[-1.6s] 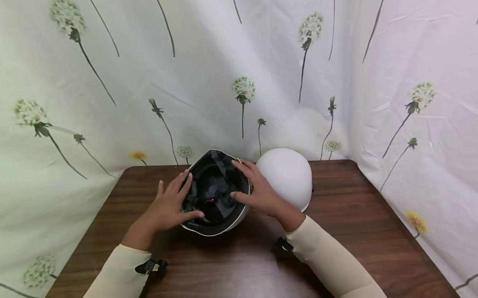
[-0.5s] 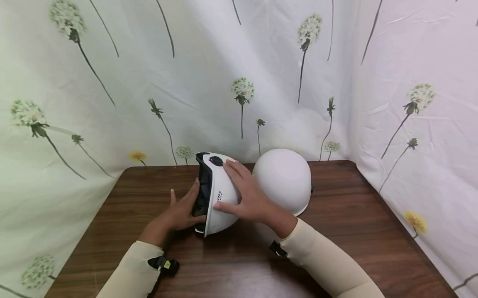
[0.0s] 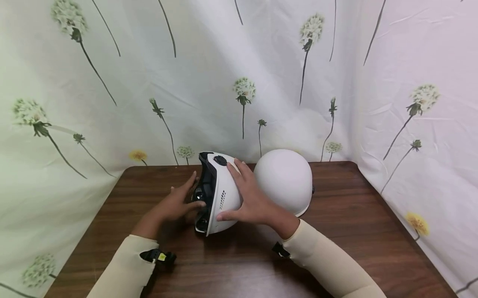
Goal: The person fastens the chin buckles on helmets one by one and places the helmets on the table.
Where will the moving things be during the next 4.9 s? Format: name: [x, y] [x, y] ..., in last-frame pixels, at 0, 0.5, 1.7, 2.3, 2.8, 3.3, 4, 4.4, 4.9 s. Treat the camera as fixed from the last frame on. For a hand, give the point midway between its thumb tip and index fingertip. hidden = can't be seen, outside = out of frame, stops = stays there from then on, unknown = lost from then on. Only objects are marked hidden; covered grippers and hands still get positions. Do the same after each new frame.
white helmet: [222, 194] [220, 194] [217, 192] [220, 189] [212, 186] [211, 189] [207, 193] [208, 192] [211, 195]
left hand: [191, 185] [182, 158] [196, 161] [192, 160] [178, 168] [174, 176] [176, 180] [180, 176] [187, 169]
right hand: [214, 189] [212, 191] [221, 183] [220, 185] [213, 186] [204, 194] [194, 201] stops

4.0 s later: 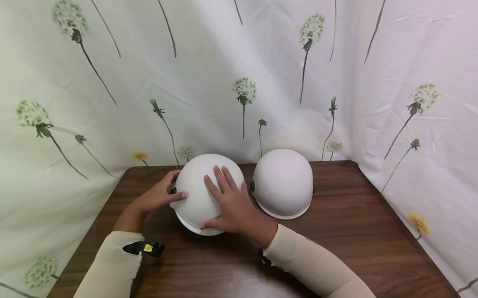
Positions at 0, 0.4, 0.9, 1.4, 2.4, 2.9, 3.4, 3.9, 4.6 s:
left hand: [177, 181] [180, 176] [187, 169] [192, 175] [198, 179] unknown
right hand: [195, 201] [192, 202] [192, 204] [199, 199] [203, 193] [204, 191] [207, 190] [222, 189] [246, 185]

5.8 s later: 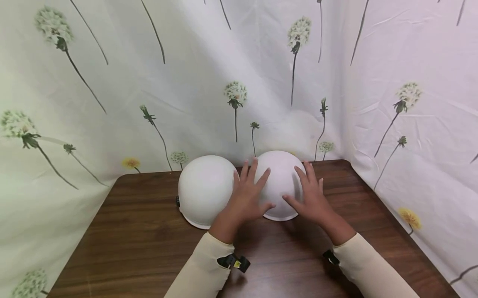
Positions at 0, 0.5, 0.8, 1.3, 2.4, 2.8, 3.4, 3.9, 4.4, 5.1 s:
white helmet: [277, 185] [277, 185] [277, 185] [278, 185] [281, 184] [284, 184] [288, 184] stops
left hand: [262, 187] [269, 190] [270, 190] [268, 191] [271, 192] [270, 192] [272, 192] [267, 190] [267, 172] [280, 170]
right hand: [280, 181] [284, 182] [287, 179] [288, 180] [289, 181] [288, 180] [290, 180] [290, 181] [285, 183] [281, 185]

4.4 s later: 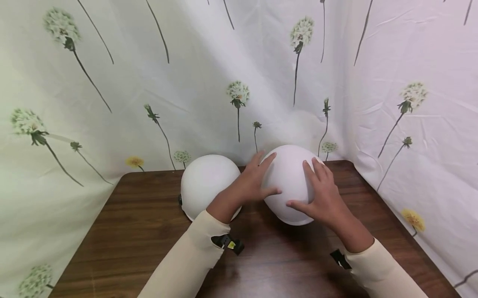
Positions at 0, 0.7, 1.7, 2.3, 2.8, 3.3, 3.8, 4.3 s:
left hand: [268, 172] [282, 169] [267, 176] [270, 183] [269, 185] [261, 186] [260, 180] [257, 185]
right hand: [287, 182] [283, 184] [284, 194] [279, 201] [279, 201] [275, 208] [272, 213] [273, 218]

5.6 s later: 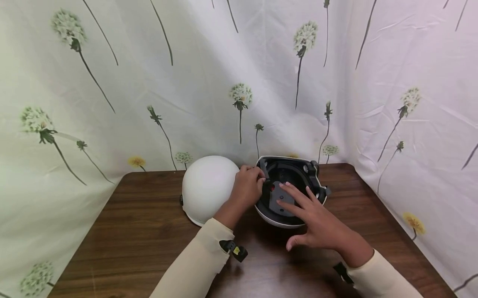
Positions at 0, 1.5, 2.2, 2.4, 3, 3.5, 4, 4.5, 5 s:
left hand: [254, 178] [253, 174] [250, 162] [249, 162] [249, 161] [249, 160] [249, 163] stops
right hand: [269, 223] [271, 183] [299, 172] [310, 170] [319, 184] [319, 192] [322, 178] [324, 170] [319, 177]

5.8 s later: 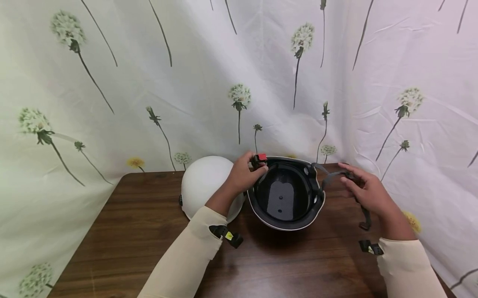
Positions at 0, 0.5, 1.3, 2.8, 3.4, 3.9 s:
right hand: [330, 173] [337, 179] [330, 186] [284, 169] [274, 167] [270, 165]

